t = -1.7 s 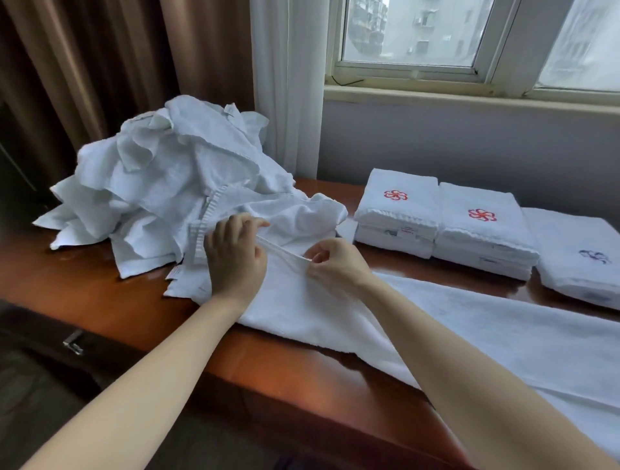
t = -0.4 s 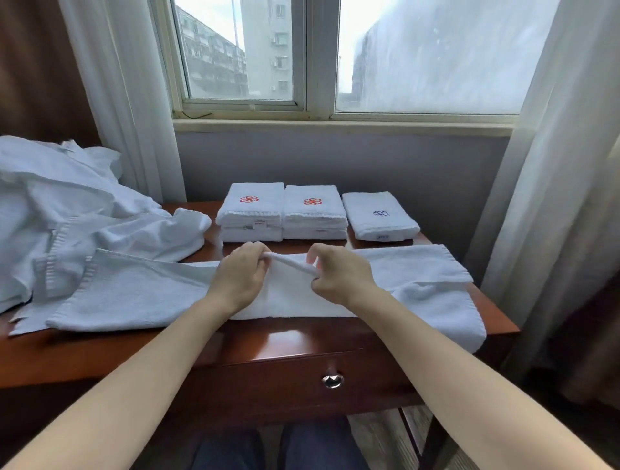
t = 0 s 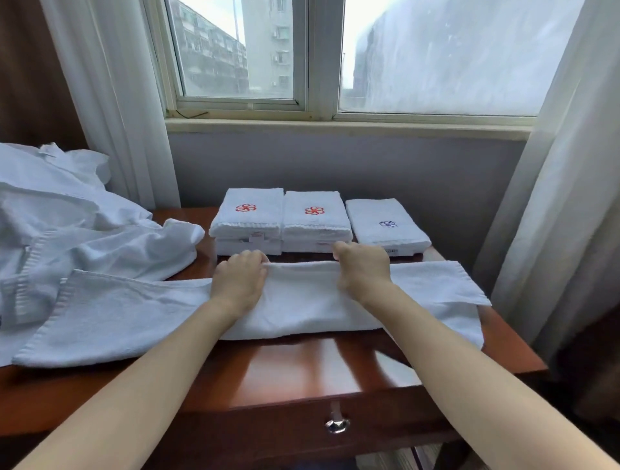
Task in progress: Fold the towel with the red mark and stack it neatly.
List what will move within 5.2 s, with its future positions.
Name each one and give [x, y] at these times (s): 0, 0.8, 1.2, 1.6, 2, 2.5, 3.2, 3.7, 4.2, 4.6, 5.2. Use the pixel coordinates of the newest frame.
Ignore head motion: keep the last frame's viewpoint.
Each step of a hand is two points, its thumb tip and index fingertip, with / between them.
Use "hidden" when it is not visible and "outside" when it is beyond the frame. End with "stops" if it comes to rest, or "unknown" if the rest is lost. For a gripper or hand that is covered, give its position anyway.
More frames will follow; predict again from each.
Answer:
white towel with red flower mark: [286, 300] [255, 306] [268, 305] [289, 294] [283, 306] [265, 308] [315, 311] [302, 314] [316, 314] [334, 313] [333, 313]
left hand: [263, 262]/[263, 261] [372, 300]/[394, 289] [411, 282]/[414, 274] [414, 268]/[410, 268] [401, 266]/[401, 267] [371, 269]/[373, 256] [233, 289]/[235, 290] [220, 278]/[215, 281] [247, 275]/[247, 281] [245, 277]/[245, 279] [185, 300]/[157, 296]
right hand: [354, 266]/[340, 255] [414, 320]/[402, 284] [476, 302]/[472, 288] [490, 250]/[482, 264] [492, 281]/[488, 288] [391, 273]/[382, 259] [260, 281]/[257, 288] [253, 277]/[252, 270] [260, 297]/[261, 277] [280, 296]/[280, 273] [240, 301]/[242, 285]

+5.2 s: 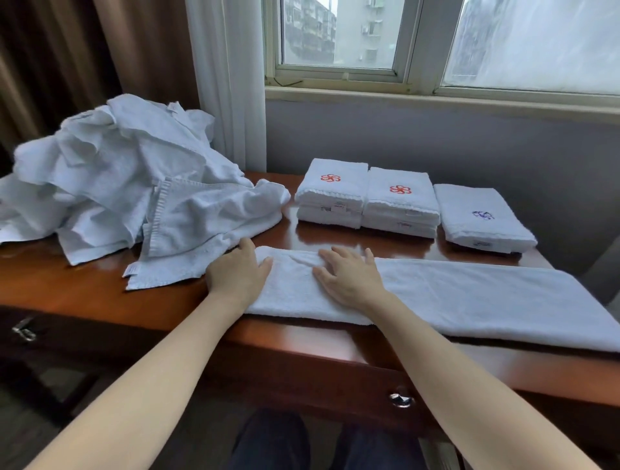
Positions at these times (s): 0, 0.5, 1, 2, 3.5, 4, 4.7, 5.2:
white towel with red flower mark: [407, 296] [407, 292] [407, 290] [457, 298] [404, 286] [384, 285] [359, 280] [367, 279]
left hand: [269, 254]/[245, 245] [256, 246]/[240, 224] [274, 213]/[264, 198] [374, 238]/[386, 246] [301, 249]/[303, 232] [380, 257]/[383, 236] [493, 291]/[494, 271] [472, 191]/[497, 217]
right hand: [317, 264]/[319, 250] [316, 267]/[329, 240] [278, 279]/[289, 247] [382, 254]/[394, 245] [326, 257]/[338, 240] [415, 258]/[406, 236] [518, 287]/[534, 275] [479, 218]/[495, 192]

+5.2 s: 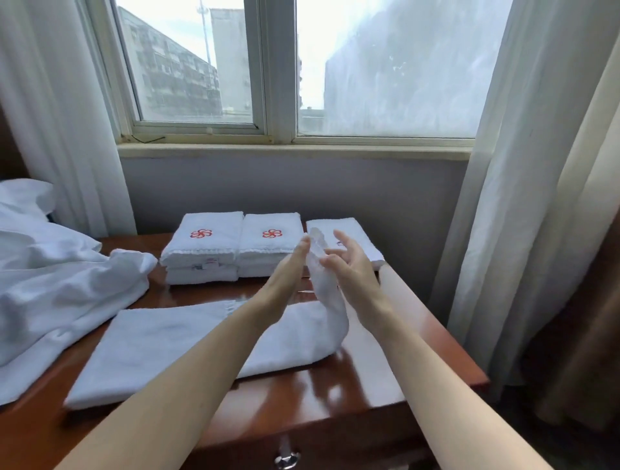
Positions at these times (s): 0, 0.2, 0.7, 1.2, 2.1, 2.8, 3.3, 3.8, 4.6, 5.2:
white towel with red flower mark: [232, 339] [232, 331] [192, 332] [191, 339] [195, 338] [235, 335] [248, 331] [264, 300] [345, 217] [341, 238]
left hand: [308, 234]/[335, 252] [265, 248]/[265, 252] [120, 299]/[127, 295] [98, 335]/[97, 294] [166, 316]/[169, 298] [208, 328]/[181, 335] [197, 349]/[213, 322] [207, 314]/[219, 263] [317, 220]/[317, 192] [322, 240]/[323, 227]
right hand: [319, 257]/[333, 230] [272, 252]/[284, 213] [188, 303]/[192, 287] [183, 320]/[194, 297] [216, 303]/[218, 285] [262, 327]/[278, 292] [278, 332]/[275, 323] [294, 320]/[286, 262] [371, 216]/[366, 189] [368, 235]/[357, 223]

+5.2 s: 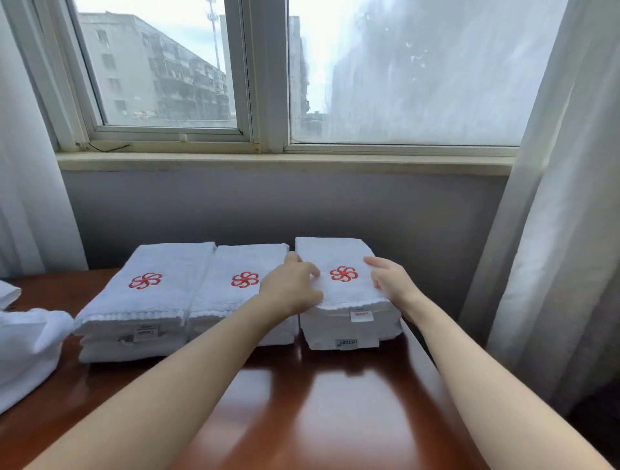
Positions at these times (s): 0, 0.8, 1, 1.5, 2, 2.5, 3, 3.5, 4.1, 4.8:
white towel with red flower mark: [27, 349] [27, 349] [27, 349] [27, 349] [25, 404] [117, 427] [219, 402] [229, 400] [231, 402] [231, 360]
left hand: [313, 291]/[317, 270] [122, 371]/[139, 328] outside outside outside outside [187, 429]/[208, 387] [249, 394]/[273, 353] [260, 409]/[278, 379] [158, 386]/[156, 352]
right hand: [378, 282]/[364, 262] [169, 351]/[160, 312] [43, 399]/[39, 360] outside outside [23, 443]/[42, 452] [246, 424]/[303, 432] [284, 436]/[303, 436] [315, 385]/[322, 358] [284, 394]/[275, 388]

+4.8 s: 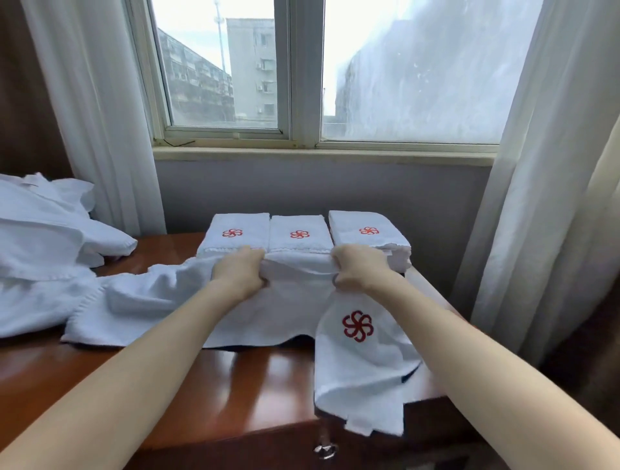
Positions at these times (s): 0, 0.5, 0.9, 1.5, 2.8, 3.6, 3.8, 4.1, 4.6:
white towel with red flower mark: [276, 305] [284, 317] [289, 323] [306, 351] [338, 329] [330, 327] [319, 331] [312, 331] [299, 317]
left hand: [266, 279]/[261, 263] [266, 345]/[252, 321] [323, 287]/[330, 277] [356, 306]/[356, 286] [361, 251]/[359, 247] [362, 287]/[366, 281] [364, 302]/[367, 299] [388, 327]/[373, 330] [372, 310]/[379, 311]
right hand: [346, 276]/[340, 272] [316, 332]/[332, 324] [364, 293]/[356, 287] [384, 320]/[393, 321] [453, 243]/[446, 239] [443, 293]/[436, 292] [450, 309]/[442, 306] [430, 316]/[449, 341] [403, 317]/[396, 296]

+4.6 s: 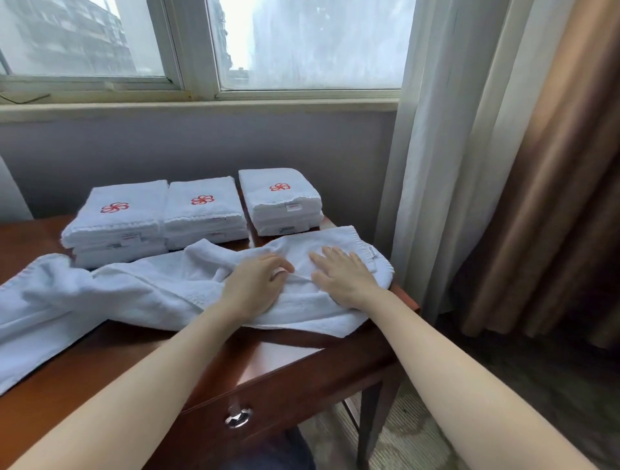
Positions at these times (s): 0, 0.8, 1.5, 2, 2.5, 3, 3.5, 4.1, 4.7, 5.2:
white towel with red flower mark: [203, 291] [220, 295] [203, 289] [172, 291] [188, 316] [210, 317] [218, 317] [218, 290] [217, 300] [207, 314]
left hand: [284, 268]/[292, 268] [180, 247]/[189, 239] outside outside [2, 299]/[7, 287] [82, 288]/[97, 268] [57, 292]/[63, 292] [37, 315]/[40, 294] [42, 328]/[53, 322] outside
right hand: [317, 270]/[311, 250] [208, 259]/[198, 249] [51, 312]/[70, 297] outside [91, 269]/[77, 267] [170, 252]/[165, 258] [186, 265]/[183, 267] [155, 301]/[158, 286] [133, 317]/[126, 311] [106, 313]/[102, 325]

